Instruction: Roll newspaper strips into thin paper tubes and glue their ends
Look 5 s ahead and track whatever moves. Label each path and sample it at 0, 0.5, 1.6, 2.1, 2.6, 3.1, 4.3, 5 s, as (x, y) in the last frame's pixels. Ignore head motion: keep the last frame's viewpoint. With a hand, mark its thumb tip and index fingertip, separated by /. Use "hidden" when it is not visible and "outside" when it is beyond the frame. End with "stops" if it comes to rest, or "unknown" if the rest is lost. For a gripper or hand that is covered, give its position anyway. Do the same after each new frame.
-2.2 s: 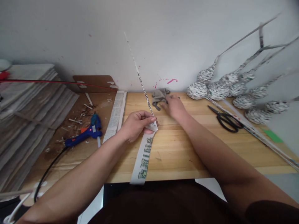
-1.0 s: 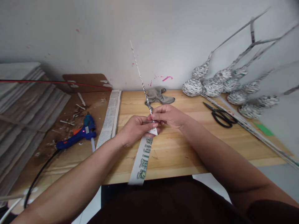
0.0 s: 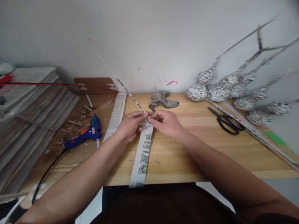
newspaper strip rolled into a thin tube: (147, 116) (146, 116) (160, 124) (160, 126) (160, 128) (158, 129) (157, 112) (158, 113)
left hand: (152, 113)/(151, 114) (150, 114)/(152, 114) (166, 130)/(165, 131) (168, 136)/(167, 138) (168, 140)/(167, 141) (168, 140)/(167, 141) (98, 96)/(91, 92) (161, 108)/(167, 98)
right hand: (148, 120)/(152, 122) (148, 120)/(151, 124) (158, 121)/(155, 125) (157, 125)/(161, 126) (156, 129)/(158, 129) (156, 129)/(154, 132) (156, 109)/(160, 110) unknown

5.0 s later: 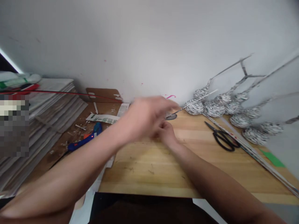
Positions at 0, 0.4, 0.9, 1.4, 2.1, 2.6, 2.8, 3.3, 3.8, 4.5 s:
newspaper strip rolled into a thin tube: (155, 124) (156, 124) (154, 125) (152, 125) (148, 134) (140, 145) (139, 147) (140, 149) (142, 151) (143, 152)
crumpled grey cloth: (171, 116) (166, 112) stops
left hand: (156, 121)/(162, 113) (164, 111)/(163, 111) (160, 103)/(158, 98) (145, 133)/(146, 131) (138, 131)/(136, 134) (136, 142)/(134, 142) (135, 143)/(133, 143) (137, 144)/(134, 145) (139, 144)/(136, 145) (140, 145)/(138, 145)

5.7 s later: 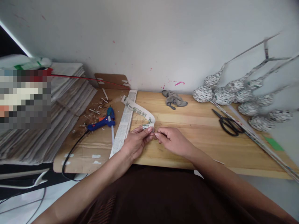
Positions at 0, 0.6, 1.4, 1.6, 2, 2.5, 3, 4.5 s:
newspaper strip rolled into a thin tube: (155, 132) (156, 133) (155, 132) (155, 132) (157, 134) (157, 134) (159, 134) (164, 140)

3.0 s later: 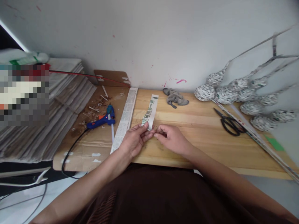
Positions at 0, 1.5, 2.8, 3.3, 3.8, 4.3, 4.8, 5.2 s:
newspaper strip rolled into a thin tube: (159, 133) (164, 139) stops

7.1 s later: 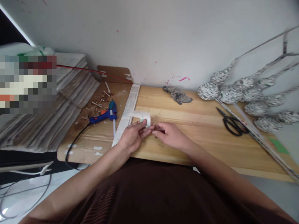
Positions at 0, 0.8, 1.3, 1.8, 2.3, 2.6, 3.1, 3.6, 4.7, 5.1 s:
newspaper strip rolled into a thin tube: (168, 136) (170, 135) (170, 136) (171, 134) (177, 135) (177, 132) (177, 135) (176, 141) (171, 144) (171, 147)
left hand: (146, 122)/(146, 122) (145, 119)/(146, 119) (144, 119)/(146, 119) (145, 118)/(146, 118) (144, 113)/(146, 113) (144, 113)/(145, 113) (143, 114)/(146, 114) (142, 114)/(145, 116) (137, 113)/(141, 117) (136, 113)/(140, 117)
right hand: (153, 132)/(155, 136) (153, 129)/(156, 135) (153, 129)/(158, 133) (153, 128)/(155, 134) (165, 127)/(163, 128) (162, 127)/(162, 131) (158, 126)/(160, 132) (154, 129)/(156, 134) (150, 130)/(152, 133) (149, 131)/(151, 133)

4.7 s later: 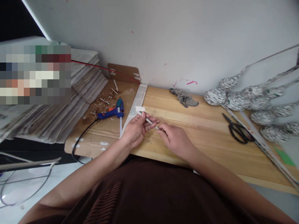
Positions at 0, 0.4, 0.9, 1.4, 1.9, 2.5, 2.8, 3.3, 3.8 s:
newspaper strip rolled into a thin tube: (178, 146) (177, 148) (177, 150) (176, 151) (176, 152) (175, 153) (175, 151) (175, 154) (175, 154)

